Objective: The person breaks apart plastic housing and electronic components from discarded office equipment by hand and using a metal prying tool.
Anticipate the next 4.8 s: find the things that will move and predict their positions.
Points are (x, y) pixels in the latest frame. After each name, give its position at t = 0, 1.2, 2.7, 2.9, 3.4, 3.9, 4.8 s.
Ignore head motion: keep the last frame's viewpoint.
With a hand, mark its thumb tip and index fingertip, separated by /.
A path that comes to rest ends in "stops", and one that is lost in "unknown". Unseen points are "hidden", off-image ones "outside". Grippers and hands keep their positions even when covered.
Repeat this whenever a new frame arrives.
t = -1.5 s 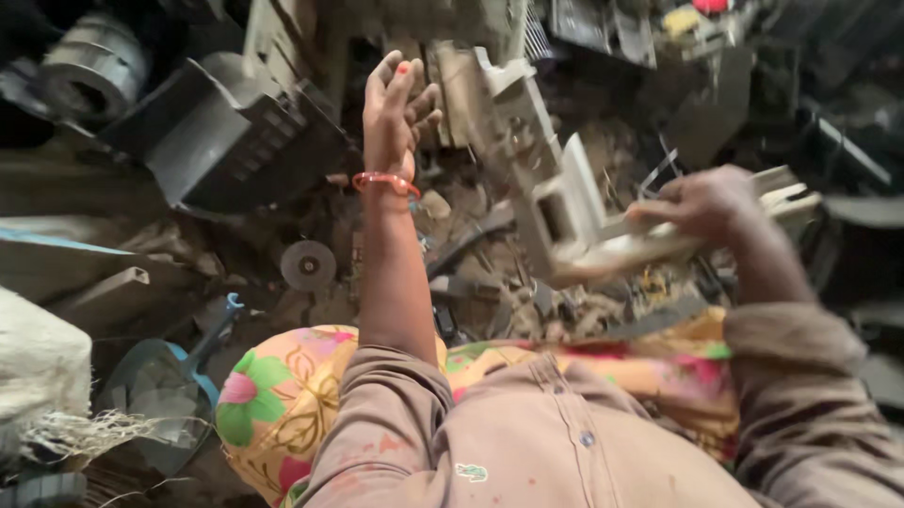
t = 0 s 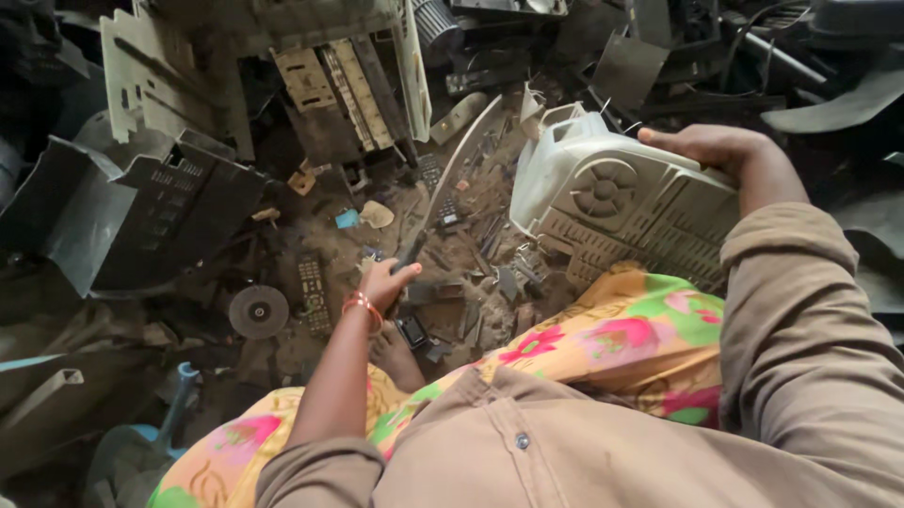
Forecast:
curved machete with black handle: (442, 190) (586, 163) (546, 130) (543, 127) (557, 25) (552, 128) (557, 154)
light grey vented plastic casing panel: (621, 198) (660, 183) (694, 151) (725, 97) (749, 86) (742, 91) (736, 96)
dusty curved plastic fragment: (533, 107) (607, 78) (566, 59) stops
left hand: (421, 266)/(410, 278) (546, 227)/(521, 230) (523, 198)/(502, 217) (517, 202)/(497, 218) (552, 117)/(535, 119) (523, 212)/(504, 223) (526, 235)/(510, 229)
right hand: (647, 132)/(655, 171) (661, 259)/(686, 252) (778, 174)/(782, 182) (836, 96)/(825, 136) (832, 115)/(813, 147) (846, 107)/(832, 147) (848, 86)/(840, 123)

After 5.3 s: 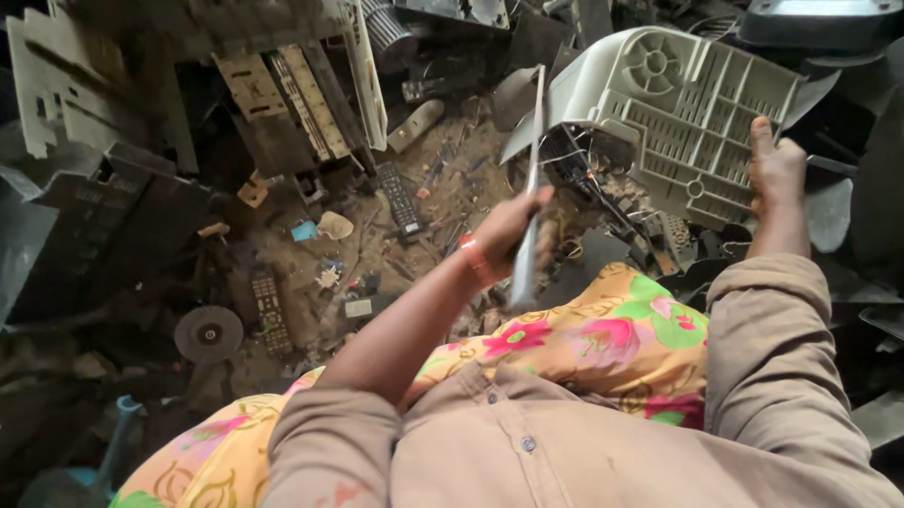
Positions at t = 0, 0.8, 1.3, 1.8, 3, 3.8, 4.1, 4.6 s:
curved machete with black handle: (534, 183) (514, 184) (506, 184) (531, 195) (441, 147) (416, 195) (394, 238) (394, 238)
light grey vented plastic casing panel: (671, 117) (687, 115) (681, 117) (673, 122) (669, 134) (578, 153) (447, 189) (430, 184)
left hand: (543, 193)/(543, 217) (553, 32)/(543, 31) (488, 268)/(471, 272) (537, 222)/(537, 234) (430, 236)/(418, 236) (399, 194)/(409, 207) (372, 166)/(406, 170) (329, 142)/(349, 139)
right hand: (760, 117)/(756, 151) (769, 124)/(768, 163) (769, 143)/(769, 168) (756, 135)/(747, 172) (759, 141)/(760, 176) (639, 117)/(656, 111) (521, 318)/(535, 307) (535, 328)/(525, 296)

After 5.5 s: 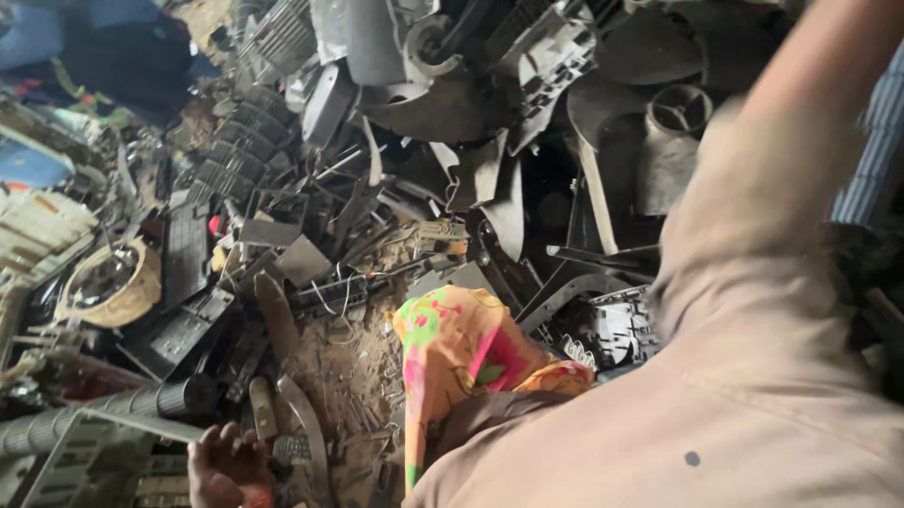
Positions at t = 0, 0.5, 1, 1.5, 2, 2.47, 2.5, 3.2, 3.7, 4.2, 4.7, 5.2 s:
dusty curved plastic fragment: (277, 319) (277, 319) (277, 319) (277, 319) (244, 299) (150, 380) (123, 406) outside outside outside outside outside
left hand: (186, 447)/(210, 432) (161, 483)/(176, 467) outside outside outside outside outside outside outside outside outside outside

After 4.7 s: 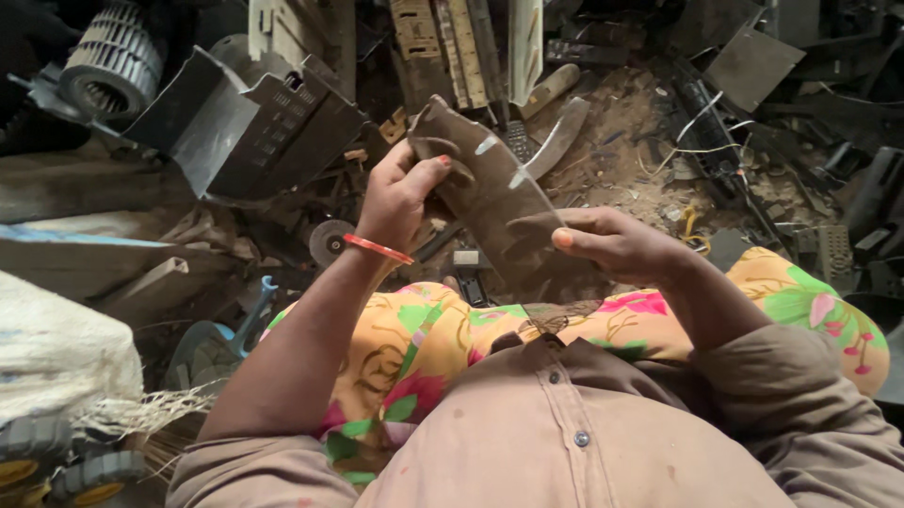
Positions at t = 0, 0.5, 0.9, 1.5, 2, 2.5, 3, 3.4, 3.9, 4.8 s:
dusty curved plastic fragment: (501, 200) (519, 150) (563, 127) (476, 166) (437, 178) (684, 57) (730, 53) hidden hidden hidden
left hand: (442, 158)/(452, 149) (393, 127)/(402, 114) (411, 134)/(422, 125) (412, 141)/(420, 136) (424, 144)/(426, 134) (432, 187)/(420, 148) (445, 241)/(443, 211) (439, 236)/(430, 217) (437, 238)/(423, 217) (415, 257)/(393, 236)
right hand: (561, 233)/(522, 227) (573, 195)/(542, 181) (582, 180)/(568, 176) (590, 166)/(586, 167) (582, 159)/(576, 161) (744, 100)/(734, 93) (791, 35)/(771, 50) (667, 39)/(658, 25) (643, 205)/(642, 177) (607, 248)/(616, 225)

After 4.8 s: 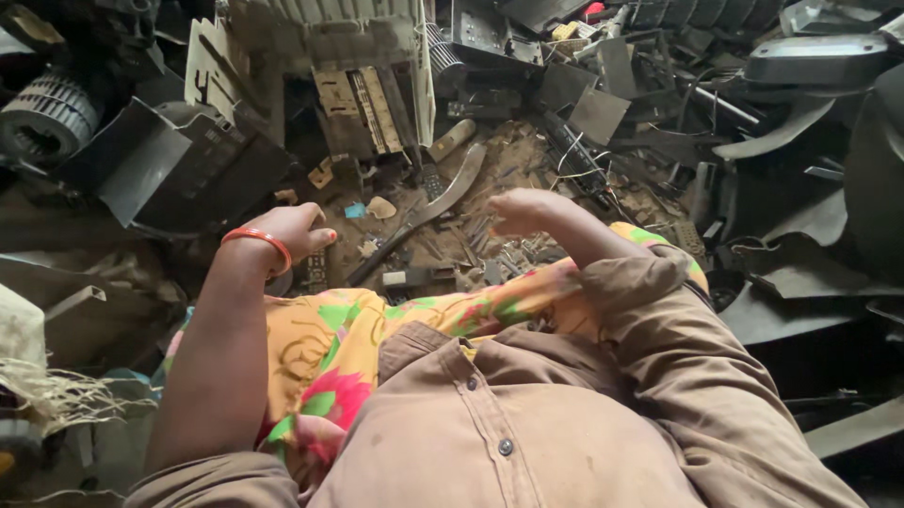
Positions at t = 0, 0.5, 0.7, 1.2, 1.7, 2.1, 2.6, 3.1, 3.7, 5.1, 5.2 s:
large beige printer housing: (314, 56) (314, 56) (314, 56) (314, 56) (314, 56) (314, 56) (314, 56) (314, 56) (358, 81) (410, 75) (414, 80)
left hand: (334, 236)/(315, 226) (340, 251)/(319, 239) (343, 250)/(324, 236) (339, 245)/(321, 235) (333, 236)/(322, 224) (305, 237)/(293, 220) (293, 254)/(281, 251) (310, 240)/(307, 227) (300, 236)/(297, 227) (306, 107)/(283, 90) (311, 123)/(278, 101)
right hand: (494, 232)/(500, 218) (503, 263)/(491, 248) (508, 268)/(499, 251) (505, 210)/(500, 176) (576, 125)/(571, 95) outside (497, 100)/(498, 70) (417, 112)/(432, 68) (462, 74)/(469, 58) (492, 151)/(516, 126) (497, 162)/(513, 149)

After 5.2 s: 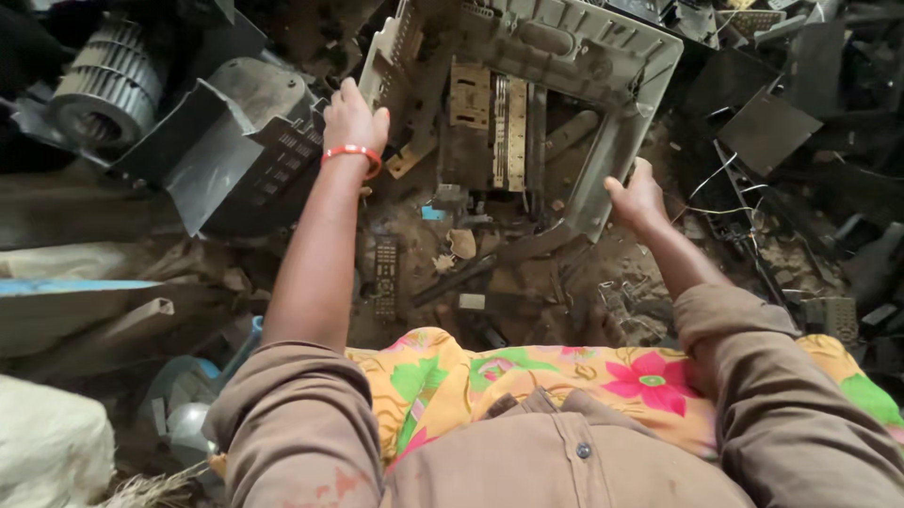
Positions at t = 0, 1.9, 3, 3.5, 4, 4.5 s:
large beige printer housing: (530, 68) (726, 163) hidden (719, 200) stops
black and tan printer mechanism: (494, 130) (571, 188) (499, 173) (396, 188) (439, 189) (466, 210)
left hand: (386, 110)/(349, 76) (560, 161)/(552, 124) (490, 186)/(506, 154) (319, 259)/(311, 184) (335, 246)/(304, 201) (337, 223)/(344, 213)
right hand: (607, 181)/(630, 163) (882, 85)/(875, 66) unknown

